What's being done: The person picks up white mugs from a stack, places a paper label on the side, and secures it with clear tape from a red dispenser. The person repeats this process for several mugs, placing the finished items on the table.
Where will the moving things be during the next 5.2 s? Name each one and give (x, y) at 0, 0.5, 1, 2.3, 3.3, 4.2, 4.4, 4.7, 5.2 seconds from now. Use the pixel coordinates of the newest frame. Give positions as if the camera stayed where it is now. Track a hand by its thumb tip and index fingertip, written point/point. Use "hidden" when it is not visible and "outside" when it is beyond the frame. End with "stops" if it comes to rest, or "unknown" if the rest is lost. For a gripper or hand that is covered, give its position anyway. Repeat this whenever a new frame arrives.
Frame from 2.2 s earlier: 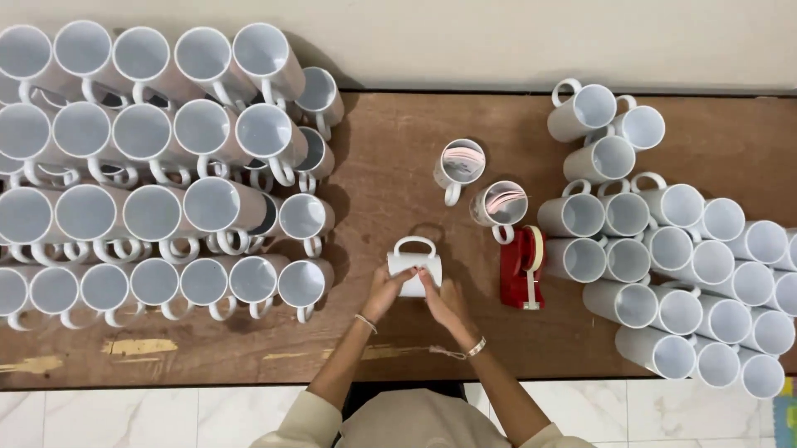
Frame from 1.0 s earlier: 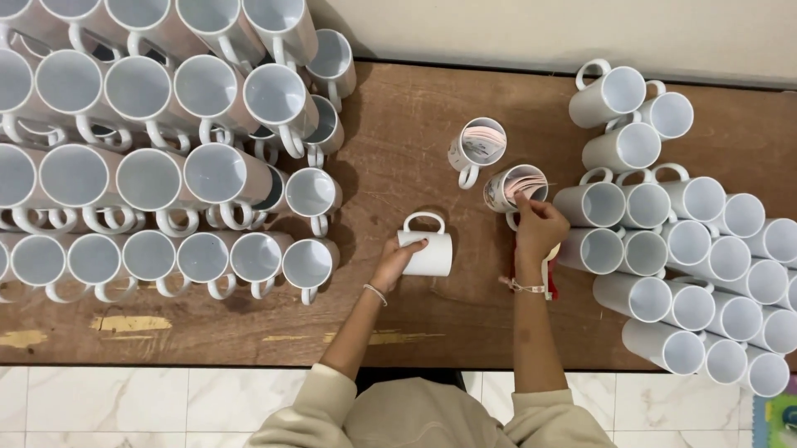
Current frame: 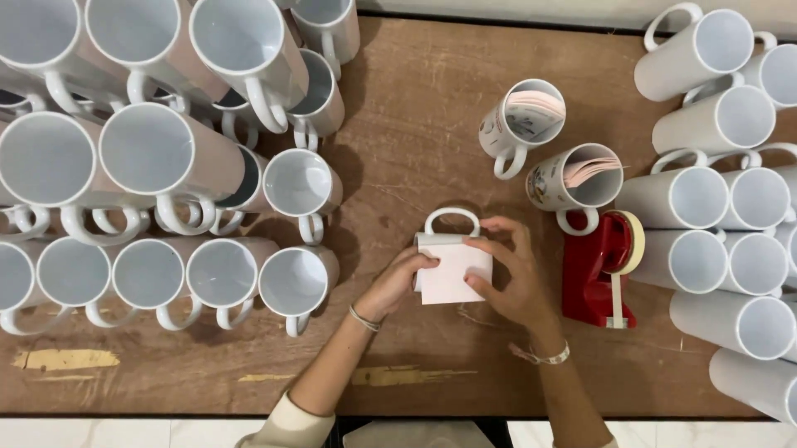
white ceramic mug: (450, 261) (445, 271) (445, 292) (451, 304) (508, 345) (507, 352) (506, 354) (502, 348) (500, 346)
pale pink paper label: (455, 273) (448, 278) (447, 296) (454, 306) (512, 347) (511, 355) (509, 358) (503, 354) (499, 352)
small piece of tape: hidden hidden hidden hidden hidden (615, 327) (596, 347) (519, 334) hidden
left hand: (442, 259)/(444, 251) (444, 310)/(414, 267) (443, 325)/(443, 282) (449, 337)/(447, 289) (502, 372)/(506, 328) (500, 377)/(507, 338) (500, 380)/(505, 341) stops
right hand: (463, 274)/(466, 242) (456, 288)/(468, 249) (455, 306)/(465, 268) (457, 319)/(471, 279) (625, 312)/(624, 303) (609, 331)/(612, 333) (590, 348)/(595, 351) (514, 340)/(520, 330) (511, 329)/(556, 309)

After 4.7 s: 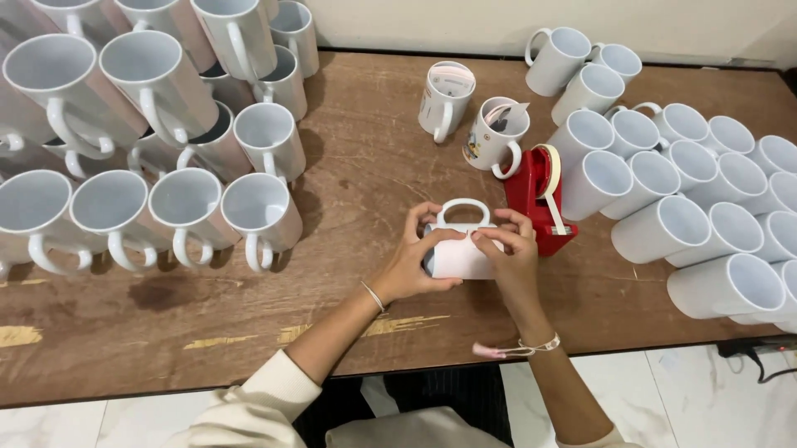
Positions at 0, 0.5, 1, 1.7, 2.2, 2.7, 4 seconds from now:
white ceramic mug: (462, 250) (460, 250) (462, 246) (465, 236) (464, 236) (463, 237) (455, 235)
pale pink paper label: (464, 256) (460, 258) (463, 250) (469, 236) (468, 237) (467, 237) (459, 232)
small piece of tape: hidden hidden hidden hidden hidden (560, 239) (460, 252)
left hand: (464, 284)/(461, 237) (462, 284)/(461, 237) (463, 279)/(457, 226) (463, 260)/(453, 264) (467, 259)/(453, 262) (464, 257)/(451, 261) (459, 244)/(452, 252)
right hand: (471, 237)/(476, 232) (467, 233)/(503, 210) (466, 234)/(498, 215) (475, 256)/(509, 210) (555, 221)/(557, 215) (556, 245)/(558, 246) (461, 244)/(489, 216)

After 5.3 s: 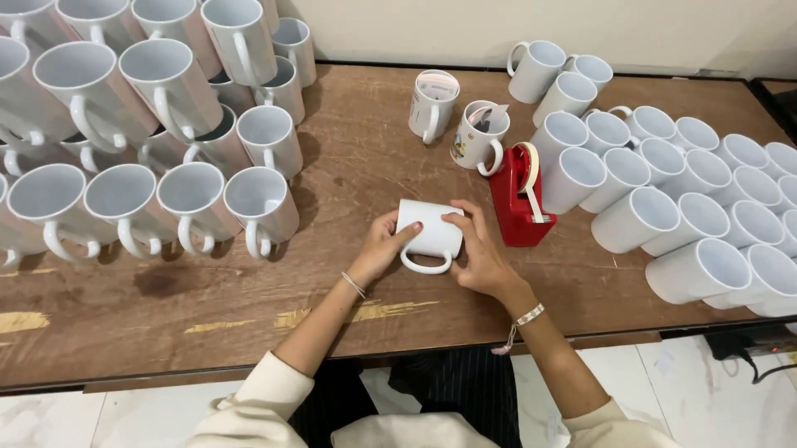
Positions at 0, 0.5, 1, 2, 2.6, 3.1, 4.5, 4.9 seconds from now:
white ceramic mug: (430, 230) (430, 232) (415, 225) (422, 232) (432, 238) stops
pale pink paper label: hidden hidden hidden (435, 211) (435, 232) stops
left hand: (424, 225)/(424, 218) (419, 230)/(422, 233) (406, 227)/(406, 238) (395, 222)/(407, 241) (417, 234)/(422, 245) (439, 248)/(431, 214) stops
right hand: (452, 263)/(442, 217) (448, 176)/(443, 155) (418, 74)/(429, 90) (422, 197)/(408, 192) (447, 240)/(449, 213) (457, 236)/(464, 209) (484, 255)/(487, 218) (483, 260)/(485, 219)

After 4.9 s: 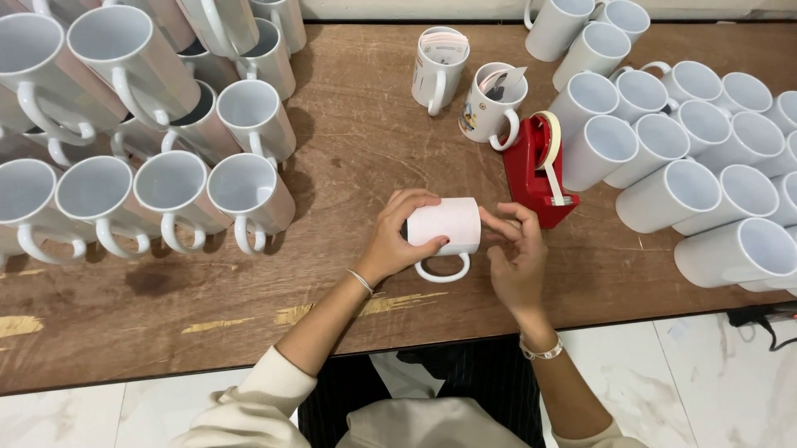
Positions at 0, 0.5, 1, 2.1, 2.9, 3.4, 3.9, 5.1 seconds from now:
small piece of tape: hidden hidden (558, 216) (452, 204) (439, 208) hidden hidden hidden
left hand: (449, 236)/(438, 201) (449, 240)/(438, 204) (449, 241)/(438, 205) (447, 251)/(438, 215) (446, 257)/(436, 218) (445, 261)/(423, 206) (442, 219)/(423, 208) (436, 220)/(438, 226)
right hand: (496, 252)/(499, 206) (558, 192)/(560, 190) (554, 215)/(555, 215) (460, 202)/(452, 205) (447, 206)/(463, 174) (444, 211)/(467, 185) (444, 216)/(459, 184) (565, 206)/(560, 206)

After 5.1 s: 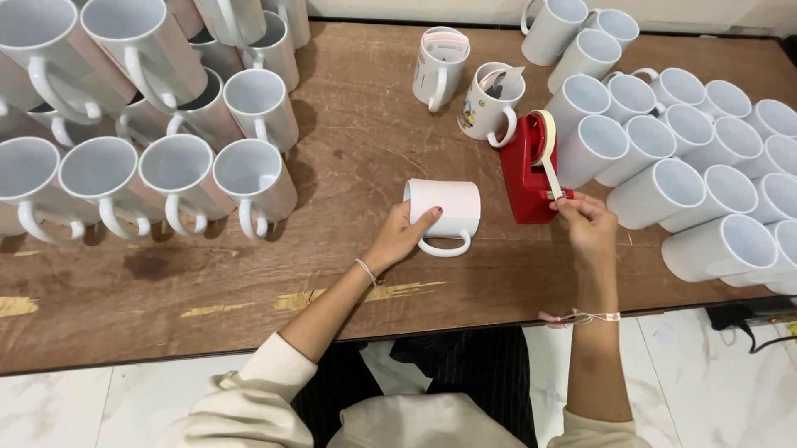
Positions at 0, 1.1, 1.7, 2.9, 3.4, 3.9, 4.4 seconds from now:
white ceramic mug: (442, 209) (439, 210) (438, 210) (438, 214) (309, 159) (219, 48) (212, 54)
small piece of tape: (559, 202) (459, 217) (450, 218) hidden hidden hidden hidden
left hand: (437, 211)/(438, 218) (437, 210)/(438, 218) (437, 211)/(438, 219) (447, 215)/(441, 213) (338, 175)/(334, 169) (247, 69)/(250, 61) (327, 34)/(324, 3)
right hand: (561, 200)/(556, 201) (452, 230)/(454, 213) (452, 211)/(472, 207) (440, 242)/(463, 186) (354, 216)/(324, 123) (229, 98)/(225, 13) (329, 100)/(345, 31)

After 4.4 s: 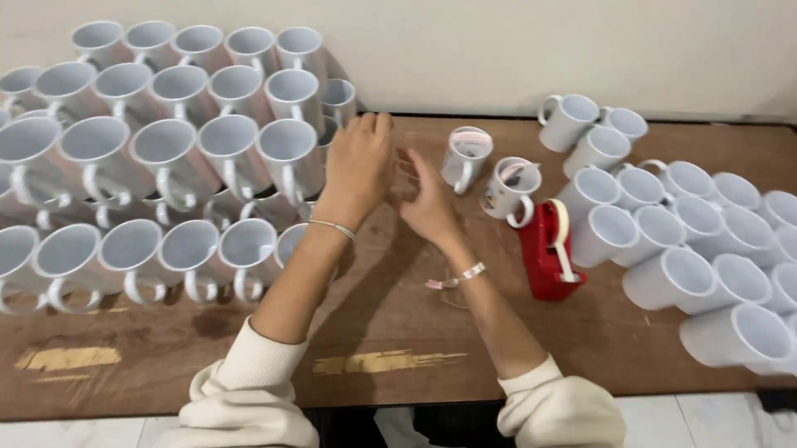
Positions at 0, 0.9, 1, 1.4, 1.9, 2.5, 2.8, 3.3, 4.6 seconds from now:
white ceramic mug: (604, 236) (631, 224) (624, 242) (464, 285) (456, 296) stops
pale pink paper label: hidden hidden hidden hidden hidden hidden hidden (493, 279) (463, 304)
left hand: (382, 148)/(382, 129) (636, 256)/(631, 237) (615, 272)/(606, 256) (466, 303)/(451, 268) (458, 311)/(452, 287) (454, 314)/(449, 292) (457, 318)/(451, 295) (437, 301)/(444, 279) (465, 330)/(457, 287)
right hand: (380, 196)/(396, 145) (629, 282)/(698, 261) (636, 278)/(689, 244) (486, 293)/(500, 262) (471, 297)/(484, 267) (514, 174)/(512, 181) (508, 177)/(508, 184) (508, 268)/(508, 262) (509, 304)/(515, 281)

